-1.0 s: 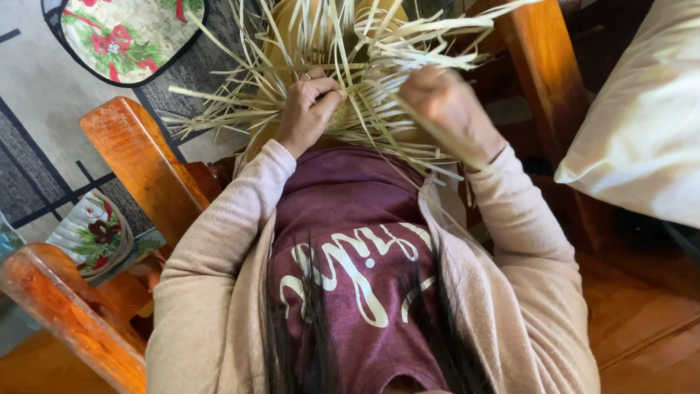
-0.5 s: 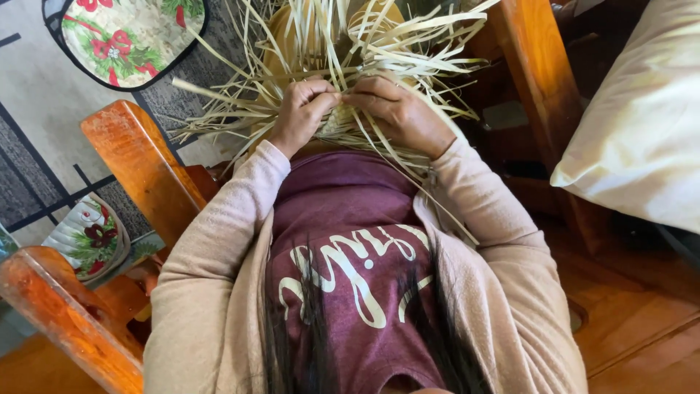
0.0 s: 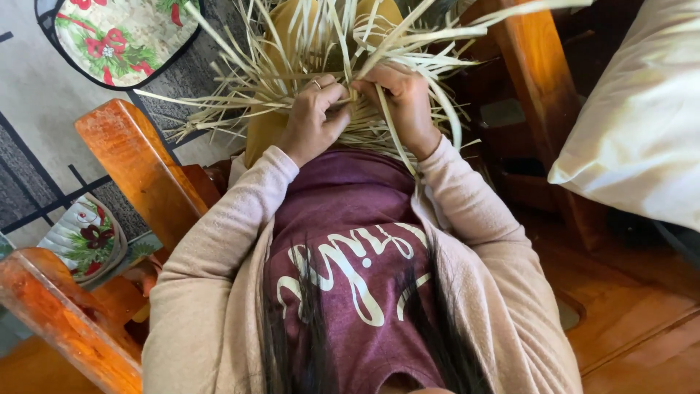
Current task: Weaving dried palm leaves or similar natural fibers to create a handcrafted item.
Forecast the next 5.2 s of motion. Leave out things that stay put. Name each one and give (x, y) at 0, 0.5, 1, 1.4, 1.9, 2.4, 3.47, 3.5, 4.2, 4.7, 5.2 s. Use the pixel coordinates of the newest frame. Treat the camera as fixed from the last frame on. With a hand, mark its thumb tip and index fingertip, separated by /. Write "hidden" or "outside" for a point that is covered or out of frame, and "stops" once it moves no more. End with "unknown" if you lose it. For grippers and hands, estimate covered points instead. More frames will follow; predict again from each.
partly woven palm leaf basket: (339, 85) (350, 79) (356, 72) (344, 72) (339, 78) (334, 83) (334, 78) (335, 78) (347, 82) (338, 81) (338, 77)
left hand: (348, 105)/(347, 109) (356, 108)/(352, 115) (349, 99)/(350, 107) (349, 100)/(344, 87) (349, 95)/(353, 99) (347, 93)/(342, 105) (352, 89)/(333, 103) (352, 87)/(334, 104) (367, 115)/(352, 107) (340, 84)/(338, 104) (348, 109)/(353, 91)
right hand: (354, 82)/(357, 83) (359, 86)/(362, 82) (365, 116)/(359, 112) (355, 74)/(351, 70) (345, 88)/(351, 79) (353, 119)/(349, 107) (400, 150)/(390, 156) (452, 148)/(446, 136) (356, 126)/(371, 121) (348, 131)/(349, 114) (350, 112)/(353, 100)

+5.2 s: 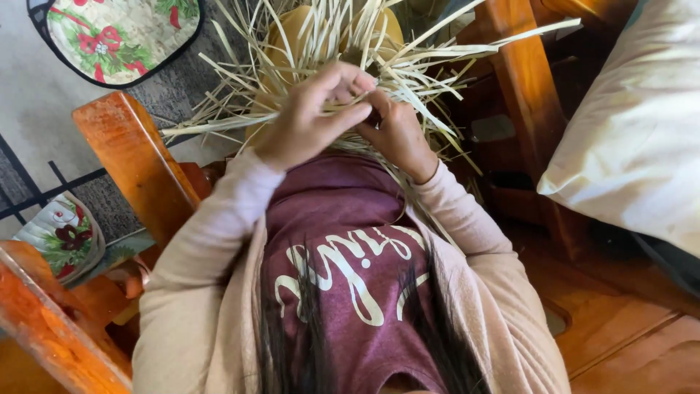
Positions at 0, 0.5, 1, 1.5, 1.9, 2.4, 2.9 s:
left hand: (358, 114)/(364, 96) (348, 99)/(348, 90) (346, 112)/(346, 114) (350, 124)/(344, 124) (350, 120)/(342, 127) (347, 111)/(346, 116) (347, 112)/(344, 118)
right hand: (354, 119)/(357, 107) (354, 143)/(359, 134) (370, 134)/(352, 122) (364, 115)/(357, 112) (363, 99)/(376, 110) (362, 119)/(353, 105) (352, 108)/(353, 104)

